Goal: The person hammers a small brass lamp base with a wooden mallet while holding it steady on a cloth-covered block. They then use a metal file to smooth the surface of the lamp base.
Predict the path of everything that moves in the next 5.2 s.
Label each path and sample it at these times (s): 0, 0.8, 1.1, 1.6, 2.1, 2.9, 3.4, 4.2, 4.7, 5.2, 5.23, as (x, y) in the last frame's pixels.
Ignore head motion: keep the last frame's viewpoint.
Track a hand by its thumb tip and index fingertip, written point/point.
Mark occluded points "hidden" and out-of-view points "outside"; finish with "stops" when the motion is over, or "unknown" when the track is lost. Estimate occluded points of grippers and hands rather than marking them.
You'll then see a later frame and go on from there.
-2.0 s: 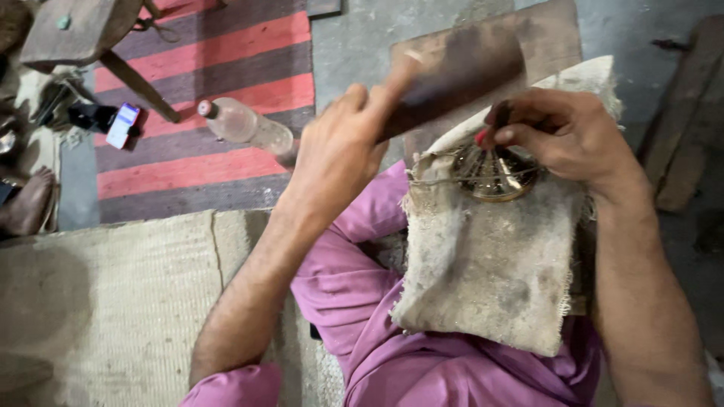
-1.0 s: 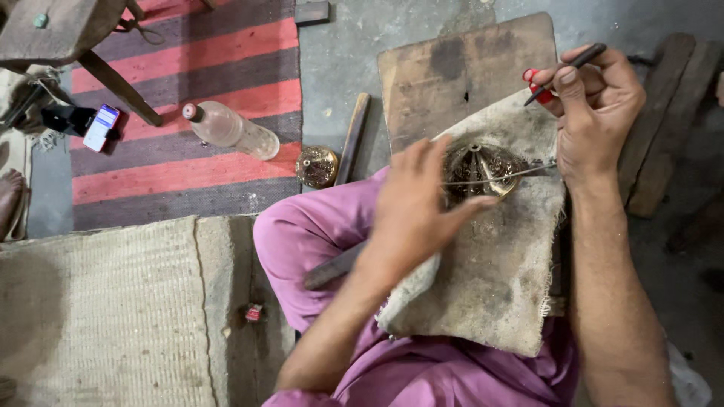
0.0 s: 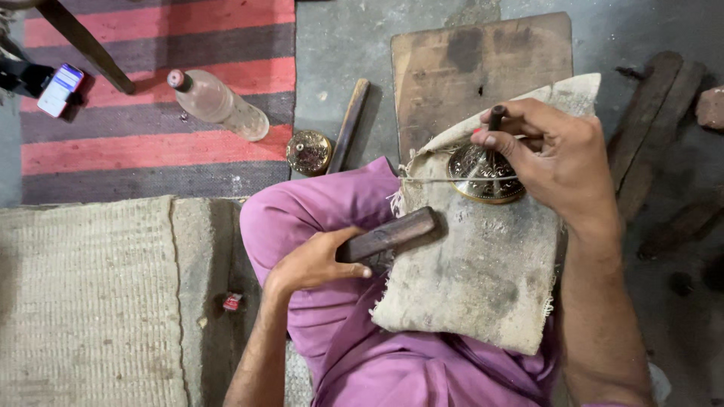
dark wooden mallet bar: (368, 243) (350, 120) (376, 117) (380, 127) (394, 119) (395, 121) (372, 259) (365, 262) stops
small metal chisel: (494, 127) (462, 129) (465, 130) (476, 133) (488, 130) (500, 132) (555, 118) (470, 204) (471, 151) (463, 134) (464, 135)
engraved brass lamp base: (486, 172) (486, 172) (486, 172) (486, 172) (486, 172) (486, 172) (486, 172) (427, 174) (292, 97) (306, 99) (306, 99)
left hand: (368, 275)/(365, 233) (349, 159)/(338, 88) (346, 148)/(368, 79) (340, 129)/(389, 75) (362, 132)/(401, 75) (364, 132)/(419, 74) (382, 292)/(388, 243) (421, 230)/(389, 161) (306, 89)/(264, 74) (310, 154)/(301, 112) (310, 153)/(301, 112)
right hand: (483, 135)/(488, 115) (454, 136)/(461, 116) (459, 136)/(465, 119) (472, 140)/(475, 123) (485, 137)/(485, 120) (502, 144)/(500, 132) (544, 115)/(546, 126) (429, 244)/(460, 181) (443, 145)/(456, 151) (434, 132)/(454, 139) (435, 133)/(455, 139)

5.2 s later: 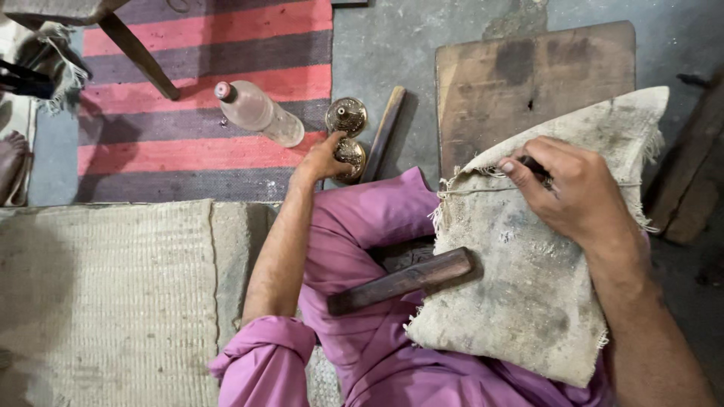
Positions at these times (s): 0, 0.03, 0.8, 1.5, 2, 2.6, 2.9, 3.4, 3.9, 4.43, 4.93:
small metal chisel: (534, 167) (535, 169) (547, 163) (549, 162) (557, 170) (559, 164) (557, 165) (590, 176) (586, 177) (604, 249) (592, 193)
engraved brass lamp base: (348, 157) (349, 157) (336, 106) (352, 115) (352, 115) hidden hidden hidden hidden hidden hidden
engraved brass lamp base: hidden hidden (355, 157) (355, 157) (360, 159) (340, 111) (350, 114) stops
left hand: (354, 172)/(346, 129) (354, 171)/(346, 129) (347, 99)/(318, 77) (366, 167)/(340, 126) (374, 176)/(349, 133) (366, 96)/(326, 95) (355, 99)/(335, 88) (89, 276)/(93, 277) outside (338, 206)/(317, 180) (345, 110)/(325, 107)
right hand: (501, 165)/(522, 171) (502, 165)/(523, 172) (514, 161)/(536, 173) (514, 159)/(537, 171) (522, 168)/(545, 184) (525, 160)/(546, 176) (529, 163)/(539, 178) (568, 170)/(580, 183) (555, 176)/(564, 192) (585, 241)/(596, 245) (567, 174)/(578, 200)

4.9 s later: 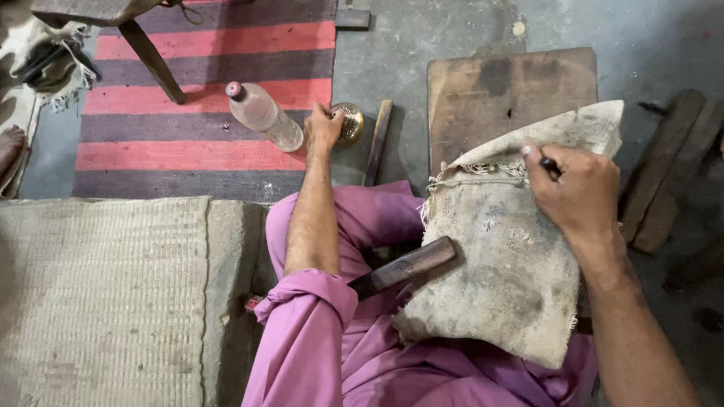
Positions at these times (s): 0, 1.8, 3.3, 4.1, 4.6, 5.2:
small metal chisel: (550, 167) hidden (572, 324) (569, 333) (565, 301) (592, 297)
flat grey sharpening stone: hidden (267, 261) (561, 339) (577, 293) (571, 274) (598, 274)
left hand: (346, 105)/(328, 103) (278, 263)/(237, 242) (557, 383)/(547, 367) (546, 340)/(560, 329) (560, 310)/(567, 296) (584, 313)/(612, 290)
right hand: (530, 152)/(540, 175) (501, 176)/(515, 179) (568, 330)/(586, 282) (602, 329)/(602, 320) (617, 260)/(614, 248) (601, 306)/(630, 251)

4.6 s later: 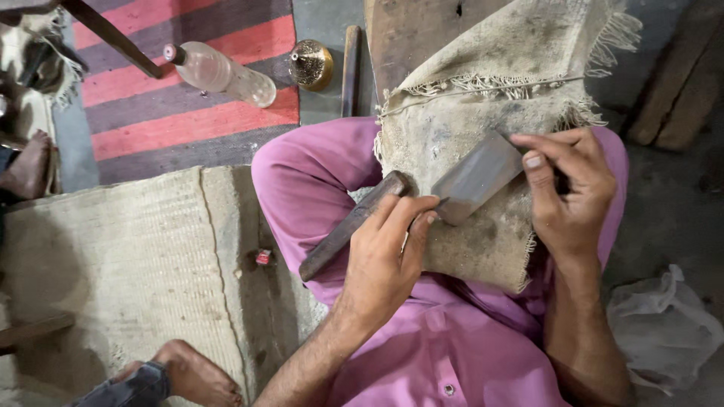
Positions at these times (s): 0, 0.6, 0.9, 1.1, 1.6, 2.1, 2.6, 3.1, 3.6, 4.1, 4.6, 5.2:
small metal chisel: (432, 208) (474, 200) hidden hidden hidden hidden (428, 222) (444, 191) (455, 177) hidden hidden hidden
flat grey sharpening stone: (477, 177) (503, 172) (498, 180) (502, 177) (488, 185) (478, 185) (475, 175) (478, 169) (482, 163) (483, 172) (475, 177) (486, 161)
left hand: (429, 219)/(433, 201) (470, 219)/(494, 188) (460, 241)/(488, 205) (474, 229)/(495, 198) (453, 251)/(475, 218) (438, 252)/(454, 223) (443, 231)/(456, 202) (448, 218)/(461, 191) (448, 215)/(463, 188) (449, 224)/(472, 191) (442, 233)/(467, 199) (456, 210)/(466, 177)
right hand: (525, 153)/(521, 139) (508, 209)/(534, 139) (509, 210)/(535, 143) (505, 211)/(531, 150) (501, 212)/(525, 156) (493, 208)/(517, 154) (492, 195)/(515, 144) (489, 195)/(511, 143) (488, 194)/(511, 143) (498, 195)/(521, 143) (494, 193)/(516, 144) (494, 191)/(513, 143)

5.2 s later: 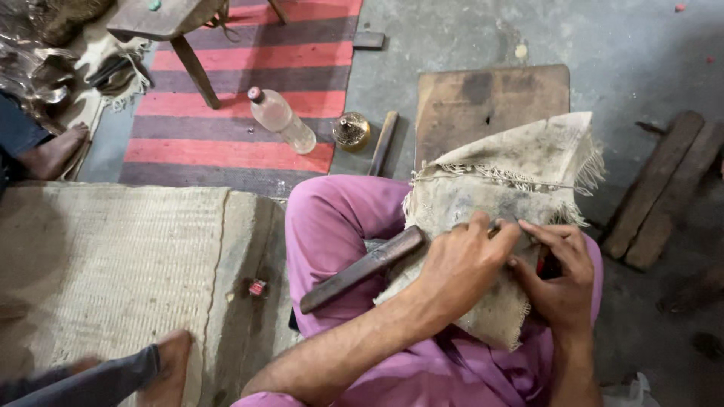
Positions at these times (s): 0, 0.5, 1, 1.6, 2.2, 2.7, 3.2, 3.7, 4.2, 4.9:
small metal chisel: hidden hidden hidden hidden (436, 264) (461, 251) (486, 238) (468, 256) (449, 273) hidden
flat grey sharpening stone: (503, 234) (493, 241) (485, 239) (495, 236) (484, 244) (488, 246) (505, 243) (495, 247) (487, 251) (492, 262)
left hand: (480, 263)/(494, 237) (461, 276)/(476, 255) (454, 272)/(463, 257) (463, 260)/(473, 240) (444, 273)/(461, 249) (451, 270)/(471, 246) (466, 272)/(487, 251) (459, 277)/(480, 254) (454, 284)/(478, 257) (475, 271)/(485, 253)
right hand: (507, 259)/(527, 224) (503, 261)/(525, 225) (502, 254)/(521, 224) (499, 255)/(519, 224) (496, 258)/(518, 227) (499, 261)/(522, 230) (503, 266)/(525, 232) (503, 269)/(524, 234) (502, 268)/(523, 235) (501, 281)/(521, 246)

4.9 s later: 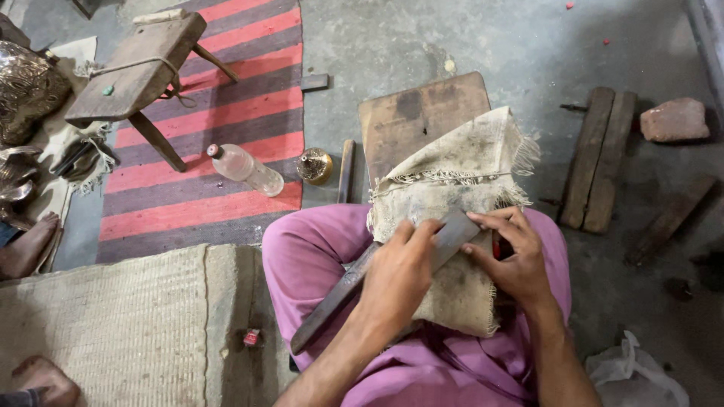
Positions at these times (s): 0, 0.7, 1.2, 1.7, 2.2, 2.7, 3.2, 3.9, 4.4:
flat grey sharpening stone: (450, 235) (450, 237) (452, 234) (445, 230) (441, 226) (440, 227) (440, 225) (443, 223) (438, 228)
left hand: (432, 242)/(436, 224) (419, 270)/(422, 247) (424, 272)/(436, 243) (417, 271)/(422, 245) (411, 270)/(412, 244) (409, 267)/(410, 244) (409, 258)/(410, 236) (416, 252)/(417, 229) (407, 261)/(409, 237)
right hand: (463, 250)/(470, 215) (465, 248)/(475, 212) (467, 248)/(475, 213) (462, 242)/(470, 208) (458, 239)/(466, 207) stops

